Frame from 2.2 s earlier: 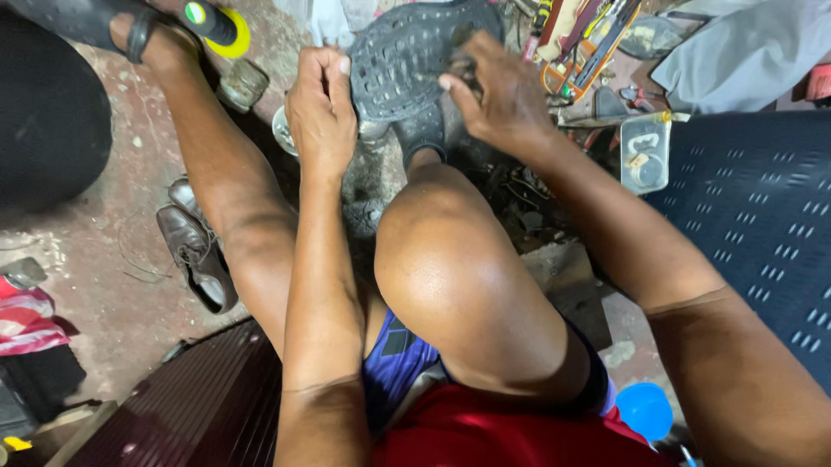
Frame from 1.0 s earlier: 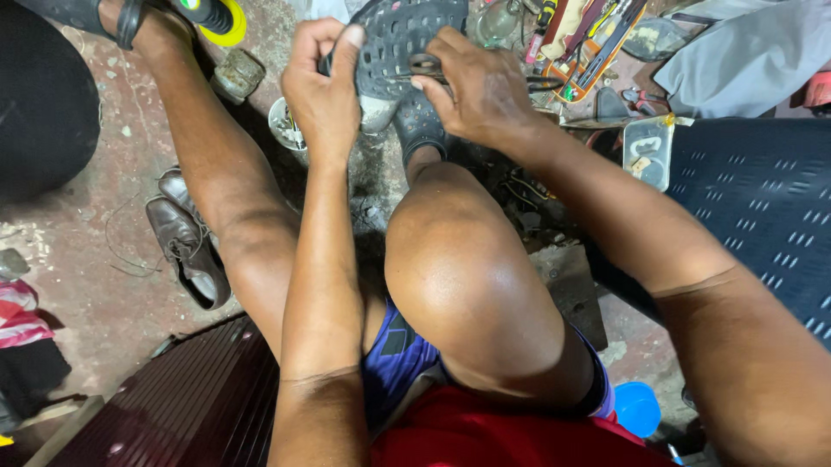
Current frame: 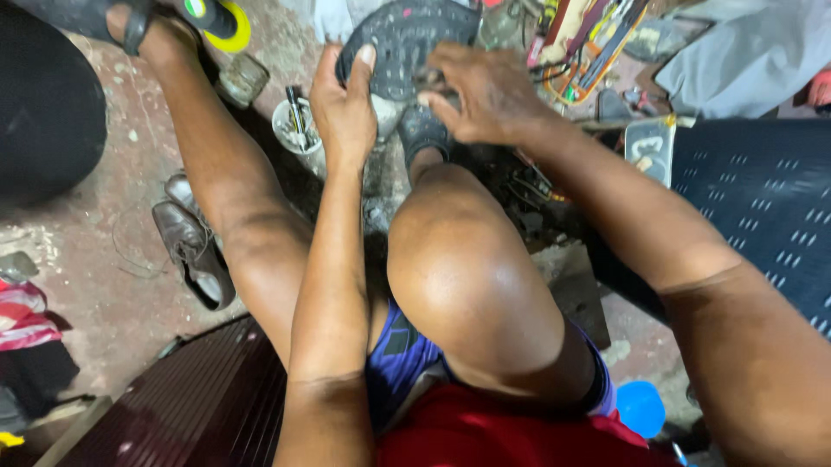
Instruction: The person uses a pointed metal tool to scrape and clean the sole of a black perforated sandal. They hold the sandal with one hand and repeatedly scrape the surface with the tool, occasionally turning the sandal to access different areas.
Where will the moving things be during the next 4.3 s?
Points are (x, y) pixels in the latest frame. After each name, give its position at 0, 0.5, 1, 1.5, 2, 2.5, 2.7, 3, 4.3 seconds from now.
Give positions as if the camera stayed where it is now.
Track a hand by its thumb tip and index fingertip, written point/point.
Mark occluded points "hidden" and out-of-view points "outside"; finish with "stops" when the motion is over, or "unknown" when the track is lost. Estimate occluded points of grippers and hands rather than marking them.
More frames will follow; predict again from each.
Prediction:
black perforated sandal piece: (403, 47) (398, 45) (394, 48) (390, 52) (397, 55) (388, 55) (390, 54) (394, 60) (393, 104)
metal scissors: (439, 86) (434, 74) (418, 82) (433, 80) (426, 93) (419, 82) (423, 88) (429, 92) (419, 69)
left hand: (368, 52)/(364, 59) (364, 55)/(363, 68) (356, 52)/(364, 62) (335, 54)/(340, 54) (359, 52)/(348, 52) (357, 55)/(348, 55) (359, 55)/(351, 56) (355, 59)/(345, 54) (369, 74)/(357, 81)
right hand: (427, 104)/(433, 81) (422, 89)/(435, 61) (408, 94)/(418, 57) (417, 94)/(431, 73) (417, 104)/(429, 80) (410, 96)/(423, 60) (405, 109)/(414, 77) (410, 107)/(419, 82) (421, 78)/(427, 55)

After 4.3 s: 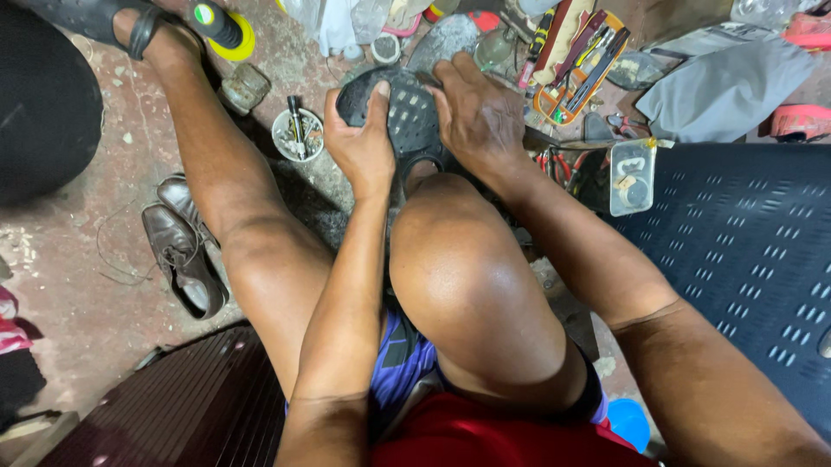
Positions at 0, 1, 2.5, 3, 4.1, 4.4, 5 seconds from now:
metal scissors: (431, 80) (428, 78) (432, 92) (429, 90) (430, 93) (447, 93) (434, 85)
right hand: (431, 89)/(440, 68) (432, 90)/(435, 63) (437, 104)/(439, 89) (437, 100)/(438, 80) (436, 104)/(437, 87) (446, 101)/(451, 85) (436, 94)/(440, 77)

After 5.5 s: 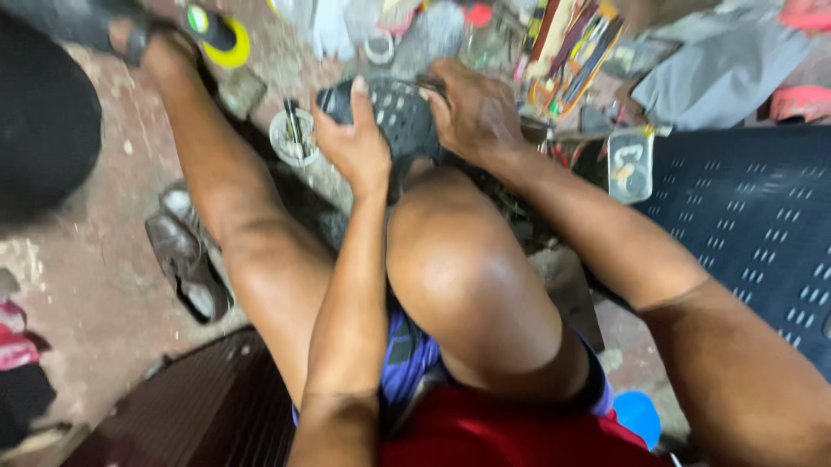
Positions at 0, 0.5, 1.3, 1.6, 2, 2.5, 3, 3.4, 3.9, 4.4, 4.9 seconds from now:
left hand: (353, 76)/(329, 71) (367, 89)/(322, 79) (367, 89)/(334, 80) (366, 93)/(336, 83) (367, 94)/(337, 84) (363, 95)/(335, 86) (369, 101)/(328, 86) (367, 95)/(343, 89) stops
right hand: (428, 92)/(432, 75) (420, 90)/(429, 70) (425, 100)/(431, 79) (424, 100)/(429, 89) (421, 106)/(422, 84) (421, 104)/(423, 84) (416, 96)/(427, 84) (423, 98)/(428, 86) (428, 99)/(432, 83) (427, 104)/(429, 88) (431, 106)/(434, 91)

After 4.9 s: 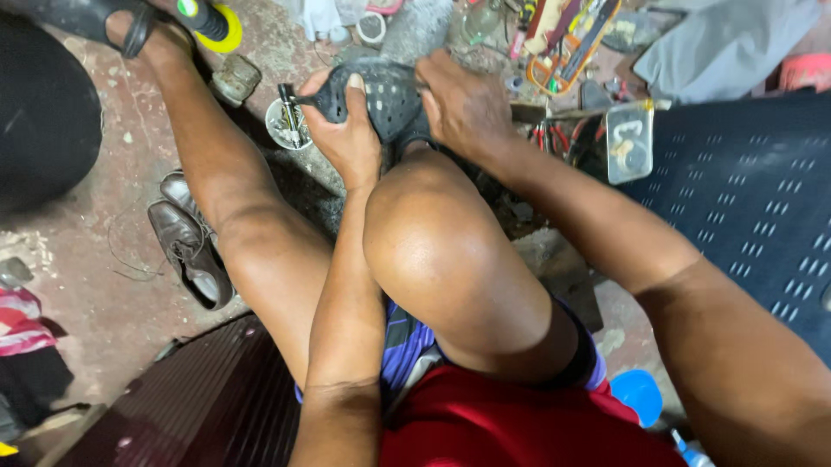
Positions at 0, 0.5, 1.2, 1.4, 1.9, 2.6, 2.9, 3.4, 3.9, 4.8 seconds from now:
black perforated sandal piece: (383, 97) (381, 101) (377, 105) (381, 106) (370, 101) (363, 100) (390, 87) (402, 107) (402, 114) (408, 122)
metal scissors: (418, 82) (417, 68) (395, 67) (396, 66) (446, 77) (457, 70) (453, 47) (435, 67) (428, 84) (432, 104)
left hand: (357, 85)/(335, 79) (352, 86)/(335, 82) (352, 86)/(335, 83) (356, 87)/(337, 83) (329, 82)/(320, 75) (305, 82)/(303, 77) (341, 68)/(332, 39) (378, 64)/(367, 67) (373, 58)/(364, 68) (375, 69)/(370, 73)
right hand: (424, 95)/(427, 80) (415, 87)/(424, 72) (398, 79)/(405, 65) (395, 84)/(401, 65) (419, 84)/(435, 74) (428, 90)/(440, 77) (434, 69)/(449, 43) (427, 77)/(433, 57) (426, 93)/(428, 76) (432, 103)/(433, 89)

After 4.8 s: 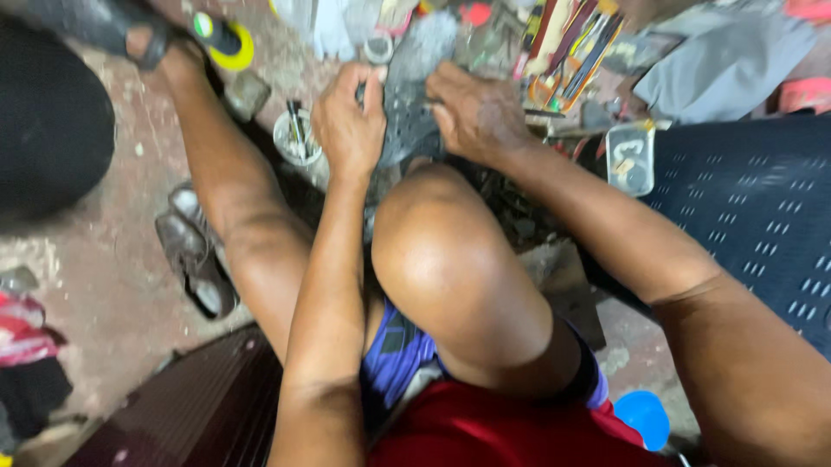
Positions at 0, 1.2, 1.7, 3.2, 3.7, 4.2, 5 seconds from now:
metal scissors: (431, 101) (420, 80) (412, 79) (408, 82) (408, 82) (413, 71) (407, 68)
right hand: (431, 101)/(432, 86) (416, 91)/(420, 67) (422, 96)/(417, 71) (414, 95)/(417, 79) (407, 91)/(414, 71) stops

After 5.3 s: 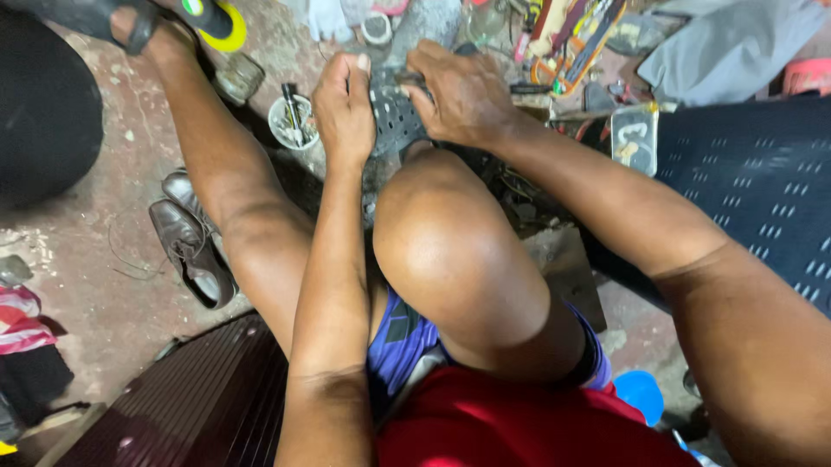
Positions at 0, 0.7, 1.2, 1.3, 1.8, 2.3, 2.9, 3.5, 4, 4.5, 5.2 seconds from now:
black perforated sandal piece: (395, 112) (388, 111) (391, 116) (390, 115) (392, 118) (388, 116) (383, 124) (382, 139) (351, 168) (312, 191) (382, 226)
metal scissors: (413, 79) (412, 81) (399, 71) (403, 79) (405, 82) (401, 82) (404, 90) outside (379, 175) (406, 175) (433, 176)
left hand: (365, 60)/(363, 79) (346, 59)/(356, 71) (351, 67)/(359, 74) (352, 63)/(357, 72) (350, 68)/(359, 76) (350, 70)/(356, 81) (344, 74)/(356, 79) (327, 101)/(330, 127) (317, 143)/(329, 137) (295, 207)/(272, 173) (306, 223)/(327, 184)
right hand: (411, 92)/(419, 75) (404, 91)/(413, 71) (395, 86)/(401, 61) (396, 89)/(402, 68) (399, 102)/(400, 76) (396, 105)/(400, 78) (397, 101)/(407, 81) outside (321, 153)/(337, 151) (386, 158)/(392, 141) (403, 210)/(418, 183)

